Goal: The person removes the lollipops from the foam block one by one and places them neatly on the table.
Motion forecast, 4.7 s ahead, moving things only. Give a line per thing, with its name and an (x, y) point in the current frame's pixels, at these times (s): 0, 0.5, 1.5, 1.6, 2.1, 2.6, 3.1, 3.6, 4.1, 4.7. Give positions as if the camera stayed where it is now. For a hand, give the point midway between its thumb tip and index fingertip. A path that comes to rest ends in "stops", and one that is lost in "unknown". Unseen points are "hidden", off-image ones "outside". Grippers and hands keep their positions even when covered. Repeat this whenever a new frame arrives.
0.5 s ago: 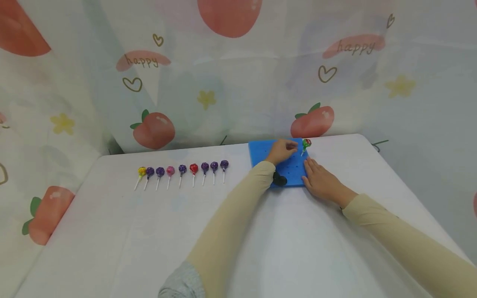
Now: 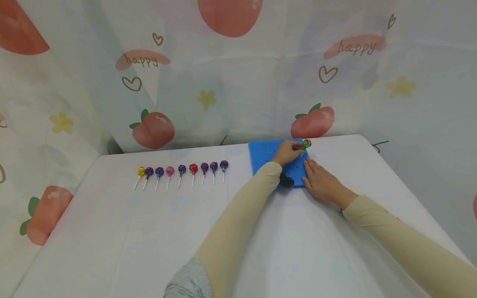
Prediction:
green lollipop: (306, 145) (306, 146) (298, 141) (296, 141) (289, 139) (272, 135) (246, 139) (215, 143) (167, 148) (125, 161)
left hand: (311, 148) (311, 151) (307, 144) (306, 144) (300, 144) (281, 142) (256, 145) (225, 149) (178, 153) (136, 164)

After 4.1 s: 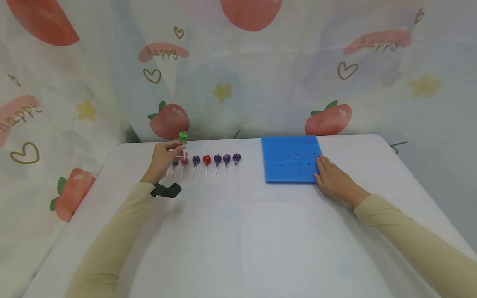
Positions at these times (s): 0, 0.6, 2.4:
green lollipop: (183, 140) (144, 150) hidden
left hand: (193, 145) (154, 154) unknown

